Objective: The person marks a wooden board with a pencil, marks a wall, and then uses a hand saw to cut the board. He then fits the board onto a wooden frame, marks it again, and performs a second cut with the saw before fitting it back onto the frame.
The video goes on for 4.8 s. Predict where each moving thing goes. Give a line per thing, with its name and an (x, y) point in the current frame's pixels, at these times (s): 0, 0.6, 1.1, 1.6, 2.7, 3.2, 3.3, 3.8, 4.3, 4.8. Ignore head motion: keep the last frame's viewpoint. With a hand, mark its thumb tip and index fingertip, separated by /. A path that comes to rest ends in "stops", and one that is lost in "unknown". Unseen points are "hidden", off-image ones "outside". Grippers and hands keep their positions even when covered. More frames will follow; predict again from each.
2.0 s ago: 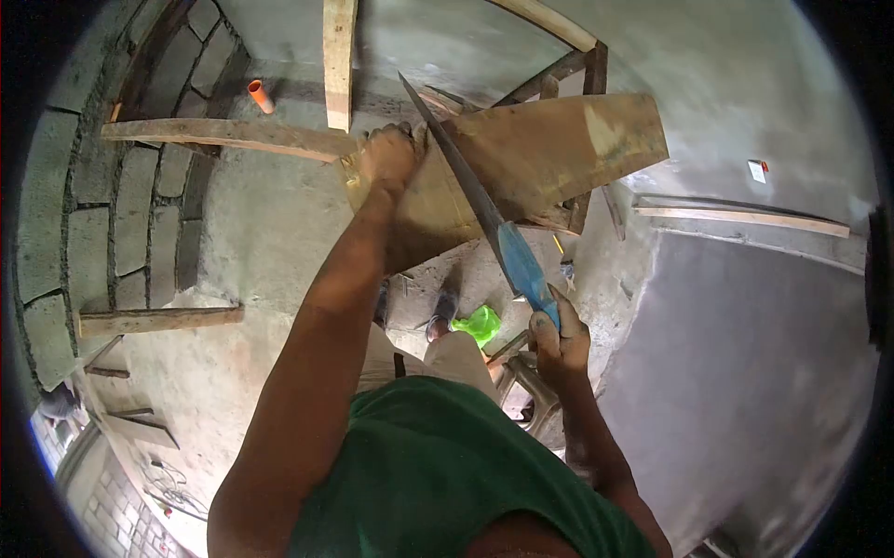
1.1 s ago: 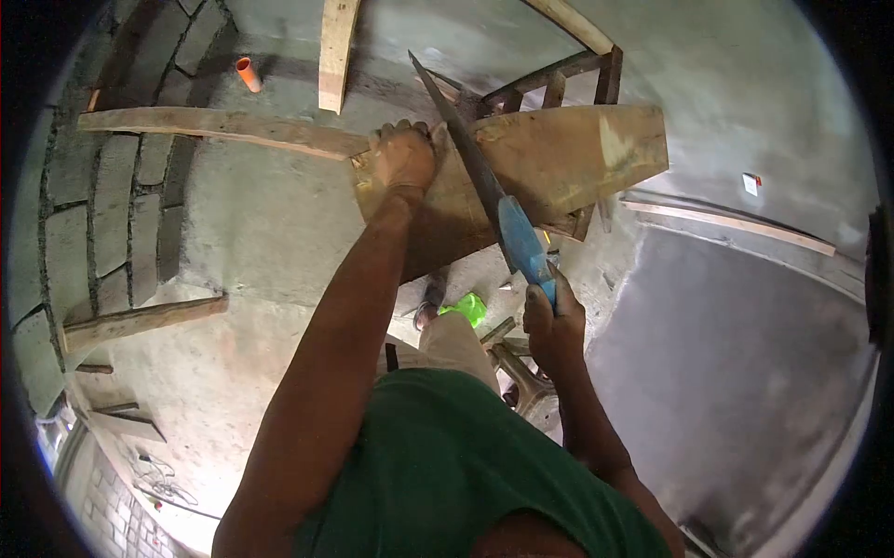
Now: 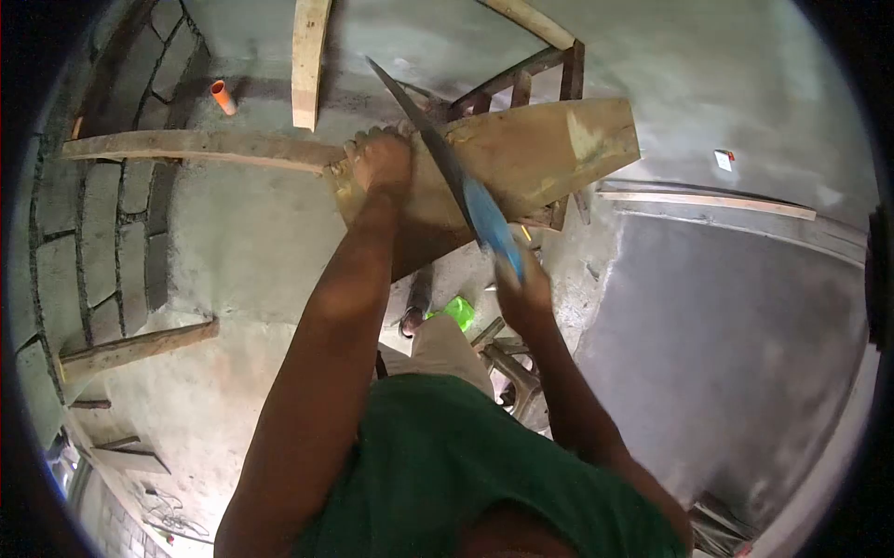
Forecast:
hand saw with blue handle: (467, 193) (459, 174) (419, 112) (480, 202) (461, 179) (439, 136) (454, 157) (449, 159) (511, 267) (441, 161)
left hand: (402, 126)/(388, 137) (399, 124)/(387, 134) (397, 126)/(387, 133) (395, 127)/(385, 139) (396, 121)/(380, 132) (398, 114)/(385, 131) (393, 113)/(382, 132) (393, 122)/(374, 135) (391, 119)/(380, 130) (385, 102)/(364, 118)
right hand: (495, 257)/(504, 239) (489, 230)/(495, 215) (439, 140)/(450, 139) (502, 270)/(513, 245) (490, 248)/(493, 229) (452, 156)/(455, 149) (470, 203)/(471, 187) (468, 220)/(474, 197) (540, 326)/(537, 301) (458, 222)/(464, 198)

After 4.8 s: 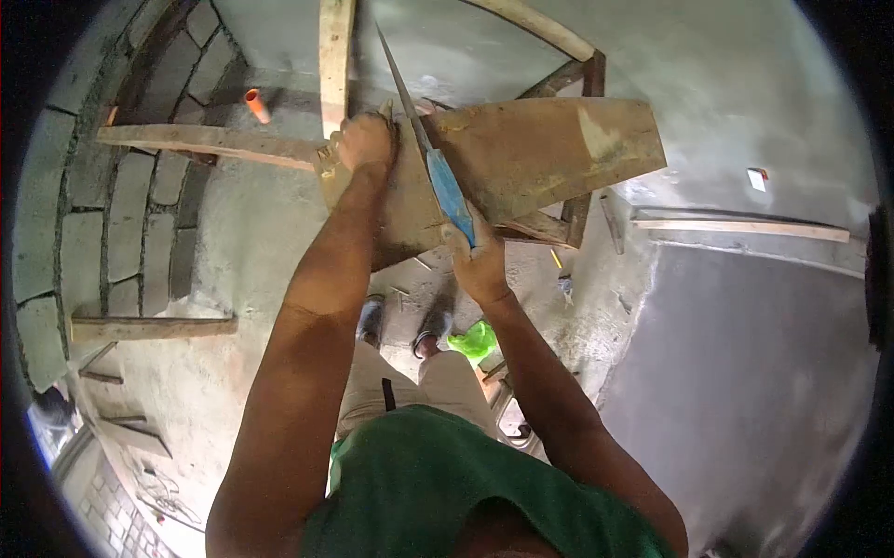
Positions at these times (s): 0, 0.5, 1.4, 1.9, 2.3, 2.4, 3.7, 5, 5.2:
brown plywood board: (492, 162) (471, 145) (468, 125) (457, 154) (454, 115) (452, 119) (448, 116) (483, 172) (462, 183)
hand saw with blue handle: (432, 159) (400, 143) (378, 82) (388, 153) (401, 133) (385, 134) (413, 180) (390, 117) (362, 151)
left hand: (386, 105)/(368, 123) (368, 98)/(347, 114) (360, 84)/(332, 85) (370, 91)/(348, 90) (361, 78)/(337, 79) (361, 79)/(338, 81) (349, 70)/(336, 81) (374, 80)/(358, 87) (379, 93)/(366, 94)
right hand: (447, 224)/(456, 199) (420, 211)/(432, 182) (376, 106)/(388, 112) (411, 224)/(417, 208) (422, 203)/(426, 197) (398, 207)/(412, 185) (432, 233)/(438, 201) (373, 162)/(400, 131) (361, 198)/(373, 173)

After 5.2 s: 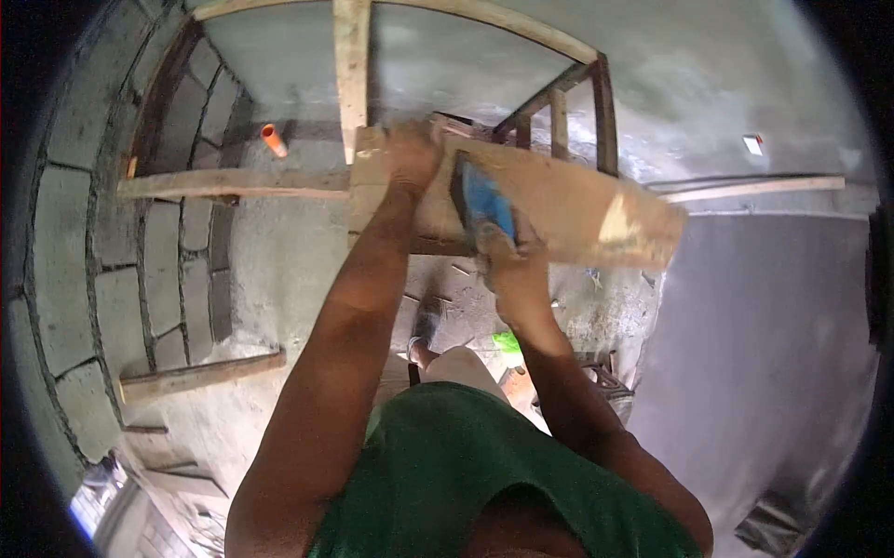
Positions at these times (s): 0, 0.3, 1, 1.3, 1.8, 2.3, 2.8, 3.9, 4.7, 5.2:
brown plywood board: (524, 198) (503, 218) (510, 235) (509, 229) (507, 232) (516, 232) (517, 224) (506, 214) (536, 166) (656, 207)
hand saw with blue handle: (475, 188) (480, 202) (587, 297) (591, 303) (635, 337) (658, 202) (515, 117) (503, 110) (587, 96) (720, 286)
left hand: (438, 124)/(421, 124) (440, 127)/(419, 134) (445, 123)/(428, 138) (436, 124)/(422, 138) (437, 125)/(426, 139) (439, 122)/(420, 122) (404, 133)/(375, 143) (395, 109)/(373, 132) (538, 27)/(462, 7) (584, 200)/(558, 179)
right hand: (484, 228)/(485, 205) (510, 257)/(515, 228) (667, 426)/(684, 372) (672, 413)/(665, 374) (716, 475)/(741, 441) (594, 243)/(611, 244) (513, 172)/(526, 162) (507, 157)/(523, 154) (577, 167)/(593, 164) (682, 273)/(675, 276)

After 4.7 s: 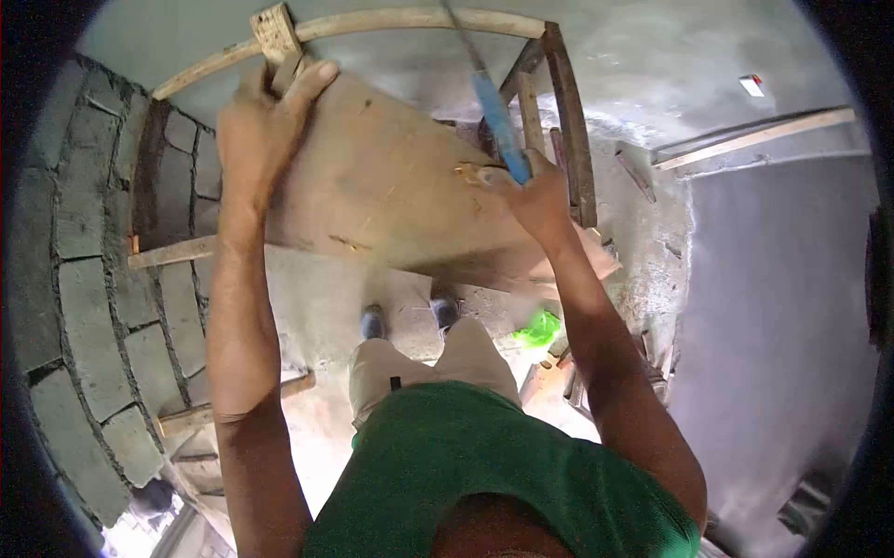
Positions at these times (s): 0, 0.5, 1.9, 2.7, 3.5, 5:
brown plywood board: (412, 195) (566, 207) (545, 191) (556, 195) (565, 190) (553, 198)
hand saw with blue handle: (483, 86) (691, 289) (687, 284) (674, 200) (682, 201) (675, 180)
left hand: (331, 64)/(278, 73) (450, 228)/(438, 203) (580, 158)/(551, 135) (614, 168)/(598, 138) (609, 137)/(574, 130) (595, 134)/(558, 136)
right hand: (488, 171)/(514, 161) (628, 280)/(625, 282) (683, 339)/(683, 334) (681, 236)/(685, 226) (693, 244)/(694, 228) (683, 219)/(684, 205)

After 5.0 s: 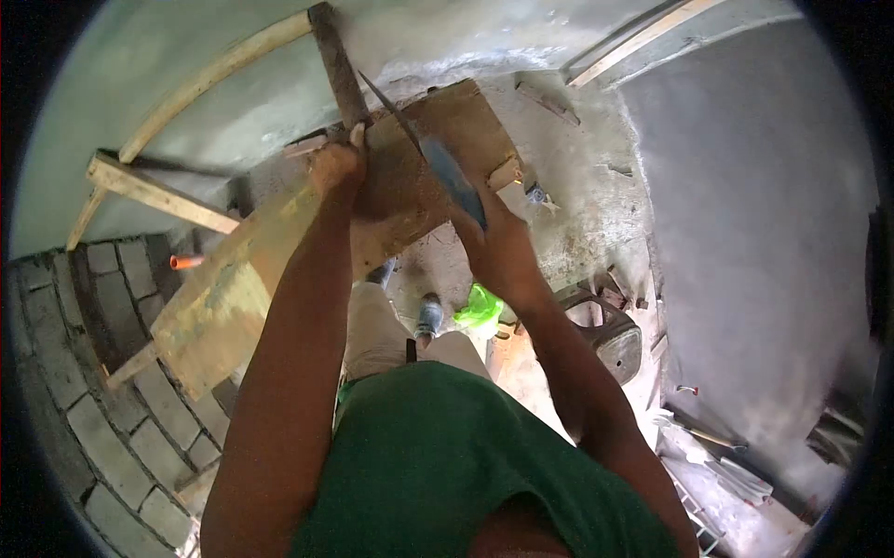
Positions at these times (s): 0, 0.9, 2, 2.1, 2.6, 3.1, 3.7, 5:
brown plywood board: (342, 220) (347, 229) (325, 215) (323, 221) (296, 238) (306, 231) (325, 220) (349, 218)
hand saw with blue handle: (427, 151) (407, 127) (456, 209) (454, 192) (436, 146) (507, 210) (539, 235) (531, 255)
left hand: (359, 122)/(333, 141) (355, 126)/(342, 147) (384, 126)/(356, 107) (386, 128)/(359, 108) (383, 118)/(350, 101) (382, 117)/(349, 104) (387, 116)/(345, 105) (362, 114)/(341, 117)
right hand: (457, 208)/(468, 177) (428, 172)/(442, 144) (497, 286)/(513, 260) (486, 264)/(501, 246) (465, 181)/(476, 174) (559, 248)/(555, 237) (557, 264)/(550, 267) (489, 198)/(486, 186)

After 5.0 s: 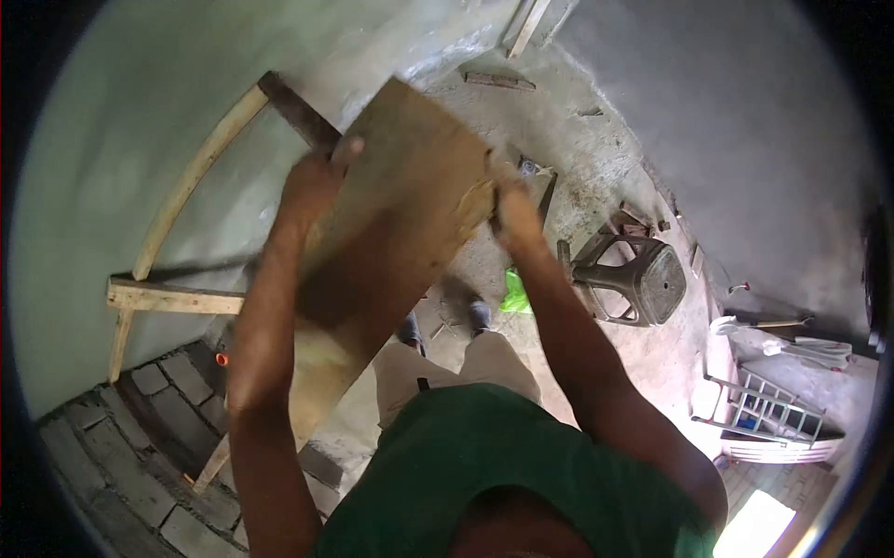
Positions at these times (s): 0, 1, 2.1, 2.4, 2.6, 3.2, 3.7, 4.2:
brown plywood board: (377, 237) (599, 137) (470, 178) (480, 206) (487, 212) (475, 191) (468, 190) (477, 205)
left hand: (357, 141)/(336, 154) (538, 55)/(514, 55) (479, 146)/(455, 140) (493, 175)/(468, 164) (498, 182)/(474, 172) (480, 149)/(456, 149) (454, 144)/(442, 146) (469, 161)/(459, 162)
right hand: (488, 175)/(481, 167) (659, 141)/(656, 128) (485, 206)/(487, 202) (495, 237)/(496, 232) (503, 241)/(503, 240) (497, 220)/(500, 220) (491, 214)/(495, 214) (502, 233)/(506, 233)

